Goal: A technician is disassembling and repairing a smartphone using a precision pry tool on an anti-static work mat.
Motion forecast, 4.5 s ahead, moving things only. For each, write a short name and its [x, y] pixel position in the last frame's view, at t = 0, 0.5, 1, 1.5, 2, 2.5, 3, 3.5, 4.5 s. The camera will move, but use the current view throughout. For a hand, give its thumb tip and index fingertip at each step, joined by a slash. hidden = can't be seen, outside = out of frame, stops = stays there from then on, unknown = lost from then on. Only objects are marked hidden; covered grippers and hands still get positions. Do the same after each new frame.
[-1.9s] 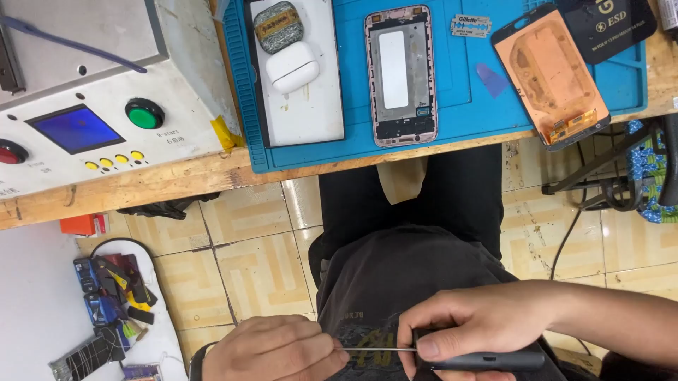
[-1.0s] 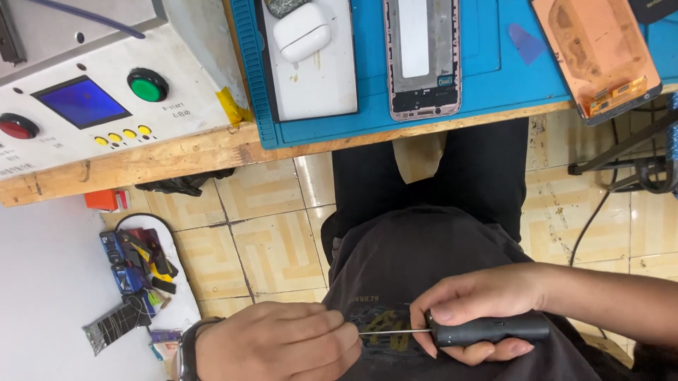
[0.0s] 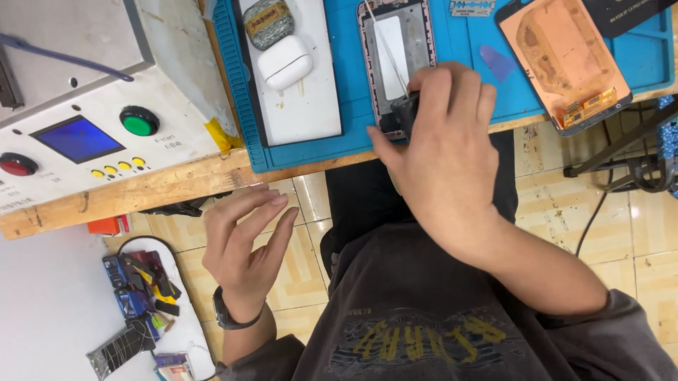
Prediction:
black-handled tool with thin metal shaft: [405, 111] [511, 187] [491, 200] [490, 203] [482, 191] [467, 185] [453, 179] [435, 168] [405, 146]
pink phone frame: [398, 64] [438, 37] [436, 27] [436, 29] [435, 29] [429, 33] [420, 38] [413, 41] [406, 43]
left hand: [295, 205]/[281, 202] [415, 104]/[408, 80] [431, 100]/[393, 9] [428, 100]/[390, 10] [423, 98]/[389, 16] [397, 84]/[386, 21] [381, 76]/[373, 29] [381, 79]/[363, 29] [365, 82]/[361, 27]
right hand: [372, 124]/[423, 95] [484, 203]/[478, 132] [478, 214]/[466, 149] [473, 222]/[466, 151] [458, 199]/[450, 134] [443, 195]/[437, 125] [427, 188]/[424, 119] [410, 176]/[412, 107] [379, 150]/[384, 85]

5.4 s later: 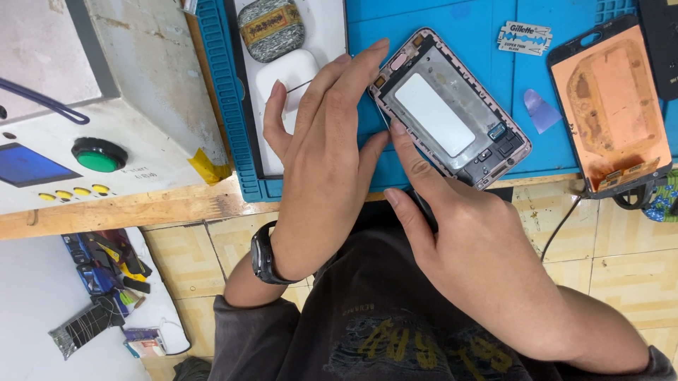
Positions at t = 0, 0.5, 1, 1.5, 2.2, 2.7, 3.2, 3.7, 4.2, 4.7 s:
black-handled tool with thin metal shaft: [424, 207] [422, 205] [428, 209] [524, 289] [538, 250] [510, 239] [509, 241] [482, 257] [483, 260] [465, 262]
pink phone frame: [449, 111] [449, 112] [450, 109] [451, 122] [465, 106] stops
left hand: [371, 123]/[379, 59] [373, 124]/[378, 61] [376, 121]/[378, 51] [417, 132]/[523, 71] [468, 160]/[453, 106] [387, 160]/[390, 118] [389, 160]/[387, 116] [392, 159]/[388, 119] stops
right hand: [392, 206]/[399, 126] [391, 202]/[399, 123] [395, 205]/[402, 122] [495, 294]/[466, 214] [502, 262]/[477, 176] [486, 254]/[446, 181] [486, 258]/[444, 188] [456, 266]/[434, 190] [456, 270]/[435, 193] [439, 266]/[430, 196]

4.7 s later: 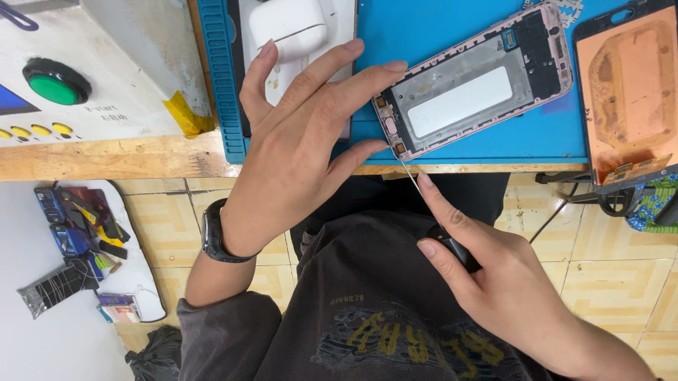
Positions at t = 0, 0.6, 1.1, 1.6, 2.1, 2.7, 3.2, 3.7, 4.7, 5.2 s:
black-handled tool with thin metal shaft: [453, 248] [458, 252] [467, 254] [461, 247] [469, 244] [488, 264] [479, 315] [442, 346] [362, 319] [388, 290]
small gray metal blade: hidden hidden hidden hidden hidden outside hidden hidden outside [570, 97]
left hand: [390, 130]/[389, 81] [392, 131]/[387, 80] [391, 129]/[387, 82] [393, 128]/[388, 80] [416, 182]/[454, 158] [402, 187]/[440, 189] [402, 279]/[414, 262] outside/[333, 357] [385, 244]/[401, 256] [408, 233]/[422, 224]
right hand: [426, 250]/[426, 176] [431, 256]/[428, 180] [440, 260]/[436, 181] [435, 254]/[431, 174] [438, 249]/[433, 179] [454, 269]/[442, 201] [448, 323]/[423, 260] [418, 359]/[394, 301] outside unknown

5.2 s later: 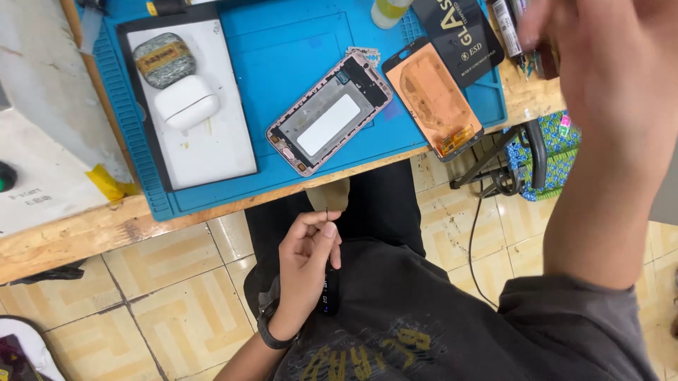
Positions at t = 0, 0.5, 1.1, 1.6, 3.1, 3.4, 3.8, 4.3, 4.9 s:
black-handled tool with thin metal shaft: [329, 280] [359, 241] [352, 238] [357, 244] [320, 290] [336, 282] [391, 235] [420, 241] [430, 200]
pink phone frame: [329, 114] [329, 114] [329, 114] [329, 114] [329, 114] [329, 114] [329, 114] [336, 105] [336, 127]
small gray metal blade: [387, 98] [403, 210] [377, 217] [369, 218] hidden hidden hidden hidden hidden
left hand: [330, 227]/[340, 218] [390, 242]/[372, 202] [373, 231]/[376, 217] [366, 231]/[370, 225] [316, 255]/[332, 251] [333, 235]/[348, 224] [390, 209]/[401, 188] [371, 134]/[357, 64] [274, 99]/[349, 87]

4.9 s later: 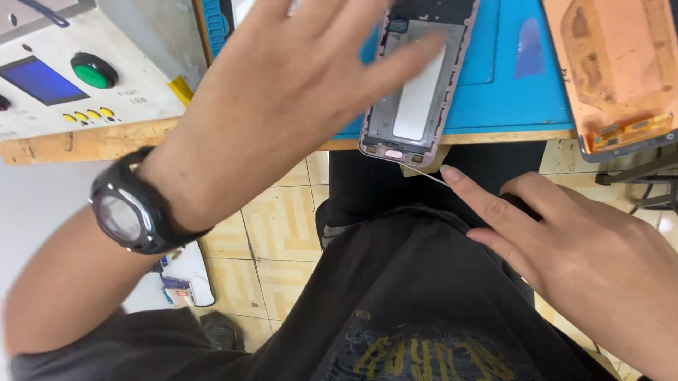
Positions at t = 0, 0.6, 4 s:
black-handled tool with thin metal shaft: [517, 206] [533, 204] [482, 218]
pink phone frame: [420, 72] [411, 153] hidden
left hand: [312, 24]/[424, 15] [436, 88]/[420, 64] unknown
right hand: [484, 255]/[453, 172] [509, 246]/[459, 176] [450, 243]/[437, 176]

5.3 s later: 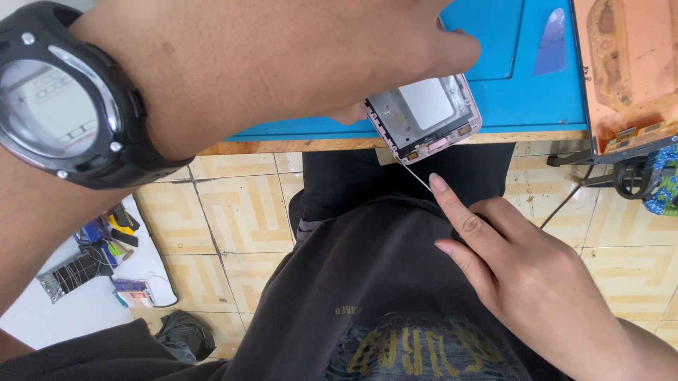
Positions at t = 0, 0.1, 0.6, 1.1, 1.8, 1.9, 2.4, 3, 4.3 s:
black-handled tool with thin metal shaft: [479, 228] [466, 233] [443, 229] [454, 204] [450, 196] [449, 196] [445, 197] [451, 194] [486, 182]
pink phone frame: [415, 90] [415, 88] [387, 75] [368, 81] [361, 88] [359, 87] [349, 94] [347, 94] [407, 77]
left hand: [371, 70]/[378, 33] [369, 72]/[376, 35] [357, 101]/[372, 23] [398, 81]/[381, 26] [329, 96]/[368, 16] [329, 89]/[362, 16] [344, 113]/[330, 61] [344, 130]/[308, 68] [383, 105]/[384, 98]
right hand: [445, 250]/[436, 183] [442, 251]/[437, 183] [422, 235]/[431, 176] [428, 222]/[423, 160] [423, 217]/[414, 157] [422, 217]/[412, 157] [417, 216]/[404, 158] [423, 212]/[409, 152] [450, 203]/[441, 141]

